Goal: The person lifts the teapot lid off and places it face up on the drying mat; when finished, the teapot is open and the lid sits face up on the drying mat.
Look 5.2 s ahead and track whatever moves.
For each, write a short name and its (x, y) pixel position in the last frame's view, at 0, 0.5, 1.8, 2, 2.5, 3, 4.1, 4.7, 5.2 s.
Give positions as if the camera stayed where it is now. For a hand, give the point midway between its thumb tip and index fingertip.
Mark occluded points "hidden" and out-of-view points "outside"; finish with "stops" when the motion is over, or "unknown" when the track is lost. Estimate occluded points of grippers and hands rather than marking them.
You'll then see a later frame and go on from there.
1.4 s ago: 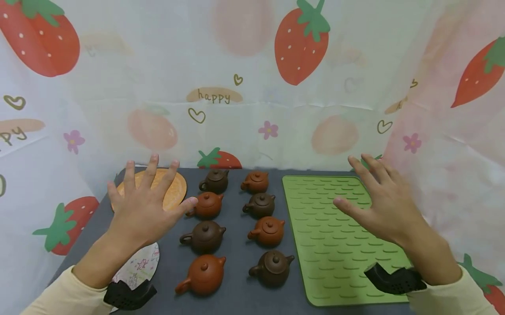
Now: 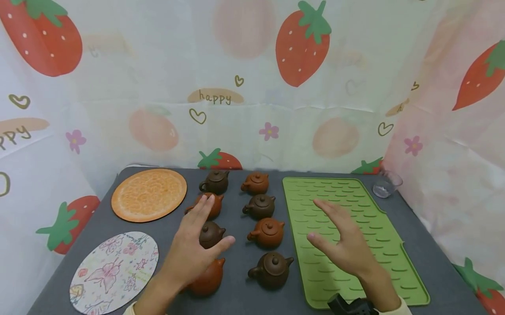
dark brown teapot lid: (275, 263) (275, 263) (275, 263) (275, 263) (272, 262) (274, 260) (296, 239) (318, 240) (345, 246)
left hand: (223, 212) (245, 229) (261, 261) stops
right hand: (305, 213) (294, 222) (272, 243) (270, 245) (268, 253) (271, 251) (294, 226) (312, 231) (338, 238)

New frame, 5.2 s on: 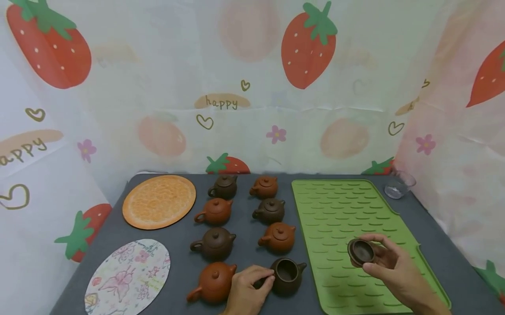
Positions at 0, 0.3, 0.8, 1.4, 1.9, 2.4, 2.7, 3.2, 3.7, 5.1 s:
dark brown teapot lid: (361, 252) (379, 252) (395, 261) (398, 276) (399, 280) (398, 281) (399, 282) stops
left hand: (272, 266) (272, 266) (272, 265) (271, 266) (272, 266) (272, 267) (271, 266) (271, 260) (262, 244) (264, 212)
right hand: (353, 243) (367, 243) (378, 252) (379, 267) (382, 272) (381, 272) (381, 270) (385, 260) (377, 247) (307, 209)

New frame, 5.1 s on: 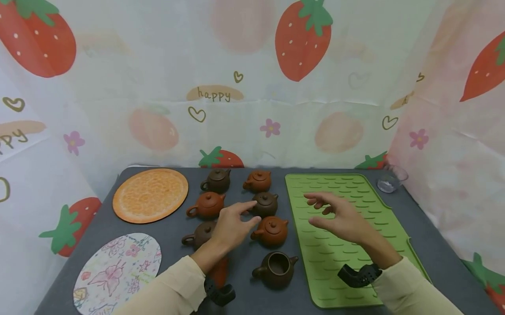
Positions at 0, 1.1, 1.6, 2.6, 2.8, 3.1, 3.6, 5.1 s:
red clay teapot lid: (273, 226) (273, 226) (272, 225) (272, 219) (275, 214) (280, 213) (290, 212) (356, 224)
left hand: (256, 206) (261, 225) stops
right hand: (300, 203) (272, 214) (268, 221) (270, 214) (274, 212) (277, 202) (285, 202) (344, 216)

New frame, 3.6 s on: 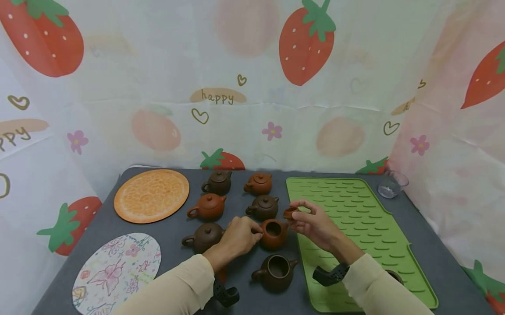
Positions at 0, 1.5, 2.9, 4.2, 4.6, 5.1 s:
red clay teapot lid: (290, 214) (357, 228) (371, 248) stops
left hand: (261, 227) (261, 227) (260, 227) (261, 222) (252, 205) (248, 194)
right hand: (285, 205) (344, 221) (356, 241) (360, 234) (359, 220) (342, 202)

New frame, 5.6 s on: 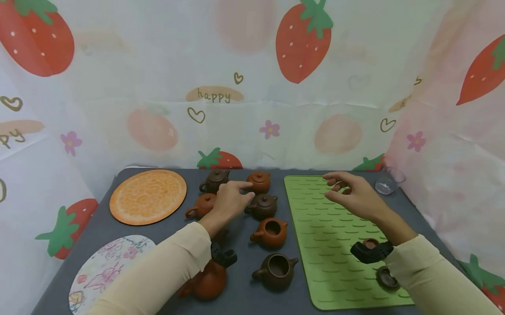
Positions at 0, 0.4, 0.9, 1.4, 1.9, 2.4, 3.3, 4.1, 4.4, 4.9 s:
dark brown teapot lid: (264, 200) (264, 200) (264, 200) (264, 200) (263, 200) (263, 200) (270, 191) (274, 186) (278, 187) (294, 191)
left hand: (252, 186) (253, 187) (252, 192) (252, 197) (252, 201) stops
right hand: (316, 183) (291, 179) (271, 184) (263, 190) (258, 195) (259, 197) (267, 188) (270, 184) (272, 186) (287, 190)

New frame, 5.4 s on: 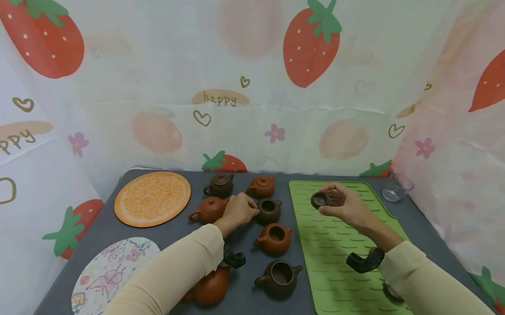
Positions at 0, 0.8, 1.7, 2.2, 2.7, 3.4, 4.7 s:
dark brown teapot lid: (320, 200) (346, 202) (360, 219) (363, 225) stops
left hand: (256, 206) (256, 206) (256, 206) (255, 206) (256, 206) (252, 192) (251, 179)
right hand: (311, 199) (333, 200) (346, 215) (350, 222) (352, 223) (349, 202) (283, 174)

